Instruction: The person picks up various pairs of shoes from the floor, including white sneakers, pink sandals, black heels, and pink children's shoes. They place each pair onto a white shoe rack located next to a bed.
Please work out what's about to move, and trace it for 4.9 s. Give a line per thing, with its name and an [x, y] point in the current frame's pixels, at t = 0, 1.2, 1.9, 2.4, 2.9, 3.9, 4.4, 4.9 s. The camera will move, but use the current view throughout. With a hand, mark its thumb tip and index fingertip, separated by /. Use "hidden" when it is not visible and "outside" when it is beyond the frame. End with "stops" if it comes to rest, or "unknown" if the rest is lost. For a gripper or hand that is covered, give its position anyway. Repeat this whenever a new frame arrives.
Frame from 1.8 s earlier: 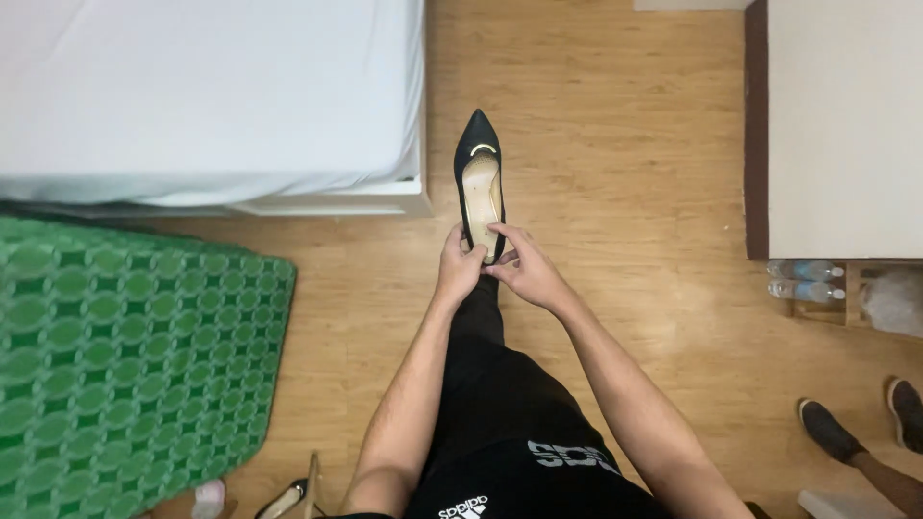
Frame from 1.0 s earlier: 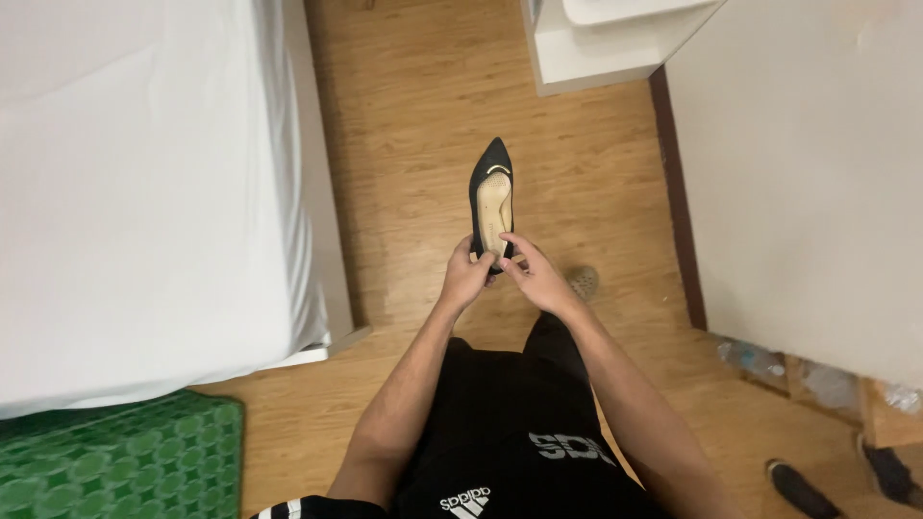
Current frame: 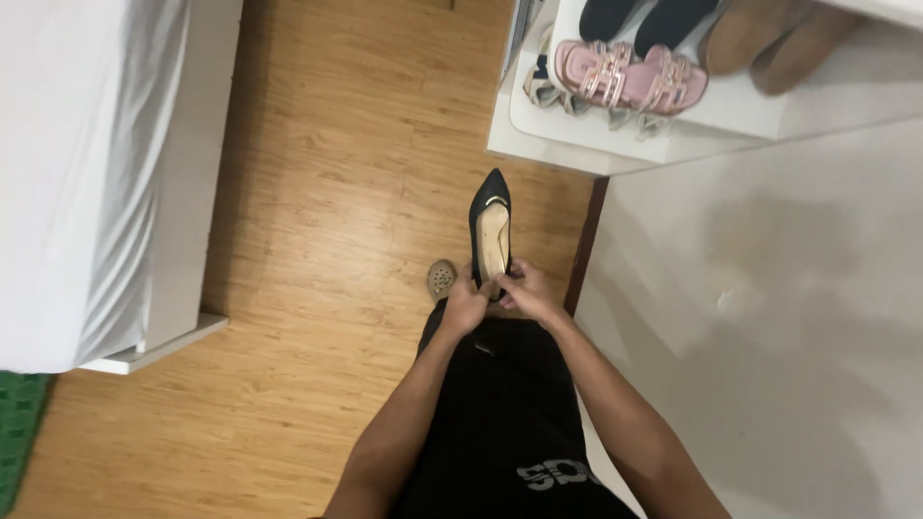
black pointed high heel: [492, 231] [517, 136] stops
left hand: [491, 279]/[476, 257] [519, 168]/[513, 149] [517, 152]/[516, 138] [512, 150]/[509, 138] [512, 150]/[508, 139] [437, 301]/[435, 293] [316, 440]/[309, 429] outside
right hand: [499, 275]/[506, 264] [527, 156]/[534, 141] [526, 142]/[532, 135] [524, 138]/[529, 137] [525, 135]/[527, 135] [459, 262]/[456, 260] [314, 373]/[312, 367] [169, 499]/[170, 492]

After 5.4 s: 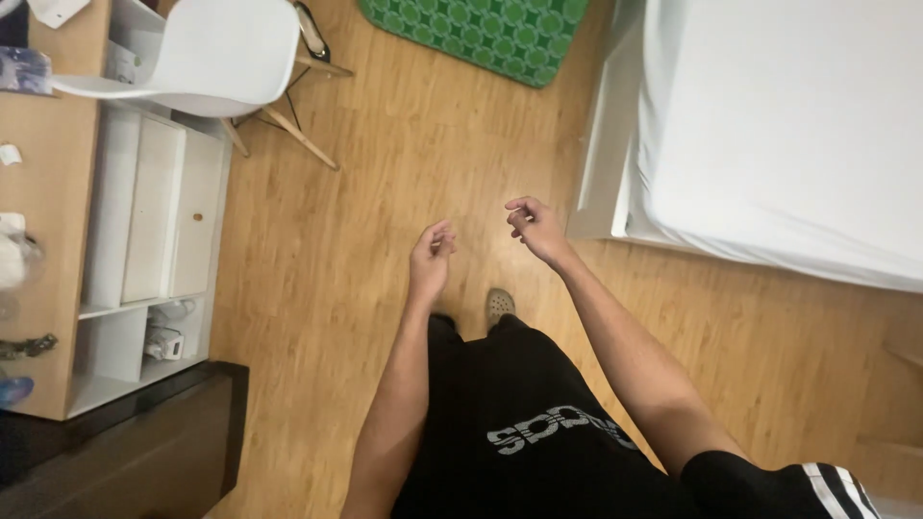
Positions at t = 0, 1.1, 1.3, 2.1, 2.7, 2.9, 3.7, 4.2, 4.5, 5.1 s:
black pointed high heel: [312, 32] [312, 32] [312, 32] [312, 32] [327, 34] [326, 30] outside outside outside [633, 175]
left hand: [447, 235]/[445, 222] outside outside [330, 8]/[316, 16] [317, 25]/[321, 26] [317, 20]/[315, 30] outside outside outside [574, 181]/[608, 168]
right hand: [512, 216]/[508, 208] outside outside [363, 3]/[362, 2] [382, 22]/[380, 20] [379, 17]/[377, 13] outside outside outside [592, 193]/[616, 202]

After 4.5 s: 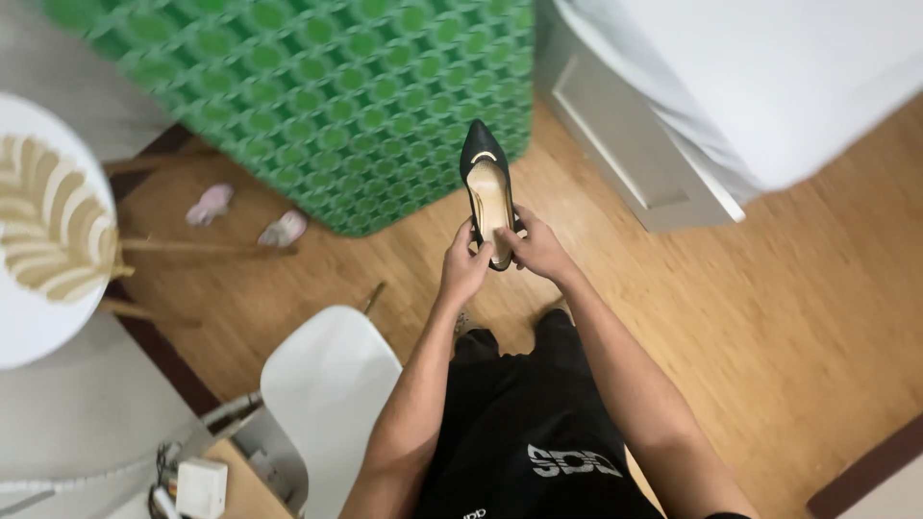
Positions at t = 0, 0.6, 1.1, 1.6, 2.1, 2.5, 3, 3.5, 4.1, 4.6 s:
black pointed high heel: [487, 193] [849, 228] outside outside outside outside outside outside outside outside
left hand: [488, 242]/[478, 216] [773, 268]/[780, 233] outside outside outside outside outside outside outside outside
right hand: [501, 231]/[506, 205] [799, 265]/[803, 245] outside outside outside outside outside outside outside outside

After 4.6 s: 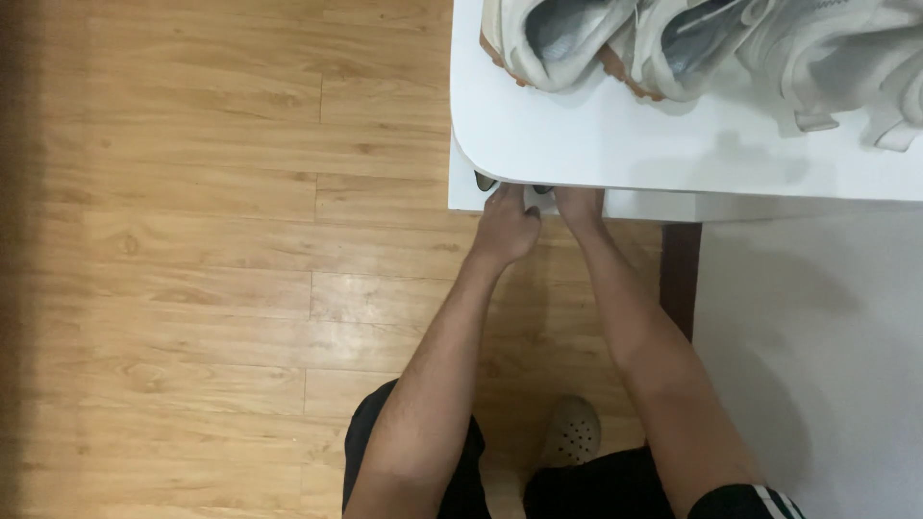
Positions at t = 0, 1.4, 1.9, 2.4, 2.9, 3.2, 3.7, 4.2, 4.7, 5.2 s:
left hand: [534, 212]/[525, 180] [519, 251]/[492, 209] outside unknown
right hand: [560, 167]/[562, 153] [541, 202]/[547, 208] [485, 437]/[488, 429] unknown

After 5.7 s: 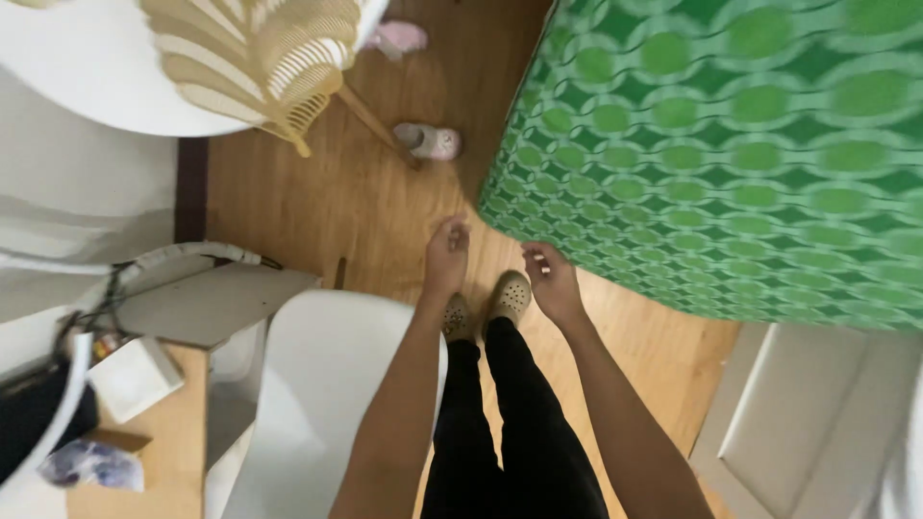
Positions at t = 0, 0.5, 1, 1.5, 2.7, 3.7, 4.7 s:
pink fur-lined child's clog: [428, 141] [428, 141] [444, 154] [420, 133] [520, 190] [444, 120] [441, 121]
pink fur-lined child's clog: [395, 39] [395, 39] [395, 39] [395, 39] [395, 39] [395, 39] [421, 100]
left hand: [467, 235]/[467, 216] [450, 166]/[434, 148] [450, 164]/[446, 150] [445, 176]/[445, 169] [510, 246]/[517, 242] [400, 84]/[390, 75] [410, 124]/[398, 115]
right hand: [527, 259]/[524, 245] [467, 205]/[473, 180] [468, 209]/[467, 189] [464, 209]/[464, 196] [524, 226]/[554, 191] [459, 145]/[467, 125] [467, 158]/[476, 125]

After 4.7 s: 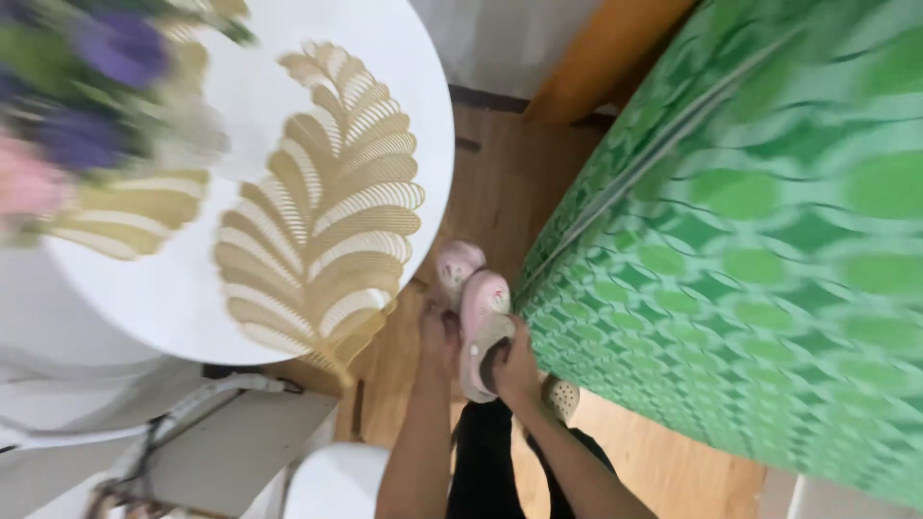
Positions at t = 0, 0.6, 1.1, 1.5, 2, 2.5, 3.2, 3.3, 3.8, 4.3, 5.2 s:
pink fur-lined child's clog: [485, 332] [681, 441] outside outside outside outside outside outside outside outside outside
pink fur-lined child's clog: [457, 277] [645, 421] outside outside outside outside outside outside outside outside outside
left hand: [446, 298]/[433, 286] [622, 446]/[578, 364] outside outside outside outside outside outside outside outside outside
right hand: [506, 348]/[514, 315] [687, 482]/[730, 447] outside outside outside outside outside outside outside outside outside

